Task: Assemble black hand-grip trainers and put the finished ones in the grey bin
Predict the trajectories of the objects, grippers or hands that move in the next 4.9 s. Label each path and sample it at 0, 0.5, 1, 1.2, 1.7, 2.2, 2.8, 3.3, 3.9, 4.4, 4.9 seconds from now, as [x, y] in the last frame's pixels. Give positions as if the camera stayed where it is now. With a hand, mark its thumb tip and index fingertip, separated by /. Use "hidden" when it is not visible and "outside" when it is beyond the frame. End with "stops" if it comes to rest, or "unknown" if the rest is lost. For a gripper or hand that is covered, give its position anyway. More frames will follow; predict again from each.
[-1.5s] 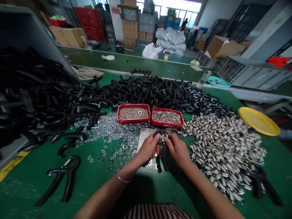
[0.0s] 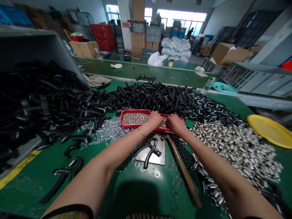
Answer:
wooden-handled hammer: [182, 166] [182, 166] [182, 166] [182, 166] [178, 169] [181, 159] [197, 159] [211, 163] stops
red-handled screwdriver: hidden hidden hidden hidden hidden hidden [172, 147] [171, 146] [168, 132] [160, 134] [160, 130]
left hand: [160, 119]/[160, 121] [160, 120]/[159, 120] [142, 139]/[144, 139] [144, 139]/[146, 139] [150, 143]/[149, 145] [153, 155]/[153, 146] [151, 152]/[149, 138] [151, 150]/[148, 142] stops
right hand: [168, 121]/[168, 122] [168, 123]/[167, 124] [159, 136]/[159, 138] [158, 137]/[158, 139] [171, 149]/[175, 147] [172, 150]/[166, 140] [184, 149]/[182, 141] [170, 143]/[175, 144] [169, 133]/[168, 133] [158, 136]/[159, 135] [160, 129]/[159, 132]

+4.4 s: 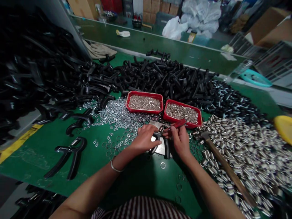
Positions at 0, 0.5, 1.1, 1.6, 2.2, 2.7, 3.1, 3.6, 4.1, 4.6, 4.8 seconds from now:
red-handled screwdriver: [174, 126] [177, 122] [177, 130] [172, 135] [187, 142] stops
left hand: [160, 142]/[159, 132] [160, 142]/[159, 132] [160, 142]/[158, 133] [161, 142]/[158, 132] [141, 105]/[142, 106] [146, 110]/[145, 110] [163, 133]/[160, 134] [160, 133]/[162, 132] [139, 101]/[139, 102] stops
right hand: [172, 128]/[172, 127] [176, 121]/[173, 123] [171, 132]/[173, 131] [169, 138]/[169, 135] [191, 133]/[191, 131] [152, 105]/[152, 107] [155, 102]/[153, 103] [178, 127]/[178, 127] [169, 135]/[170, 136] [164, 136]/[163, 136] [164, 137]/[163, 136]

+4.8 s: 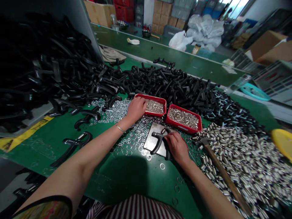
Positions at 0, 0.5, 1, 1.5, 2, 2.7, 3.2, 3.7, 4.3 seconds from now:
wooden-handled hammer: [222, 170] [222, 170] [222, 170] [222, 170] [222, 170] [222, 170] [222, 170] [221, 174] [210, 169]
left hand: [145, 103]/[146, 104] [160, 121]/[161, 122] [160, 119]/[161, 121] [159, 120]/[161, 122] [161, 123]/[163, 126] [161, 129]/[161, 132] [160, 130]/[159, 133] [161, 127]/[160, 128] [160, 124]/[162, 125]
right hand: [166, 138]/[164, 138] [165, 137]/[165, 138] [166, 137]/[165, 139] [166, 137]/[165, 139] [165, 137]/[164, 139] [168, 135]/[168, 137] [166, 136]/[166, 136] [192, 144]/[193, 139] [200, 159]/[200, 162]

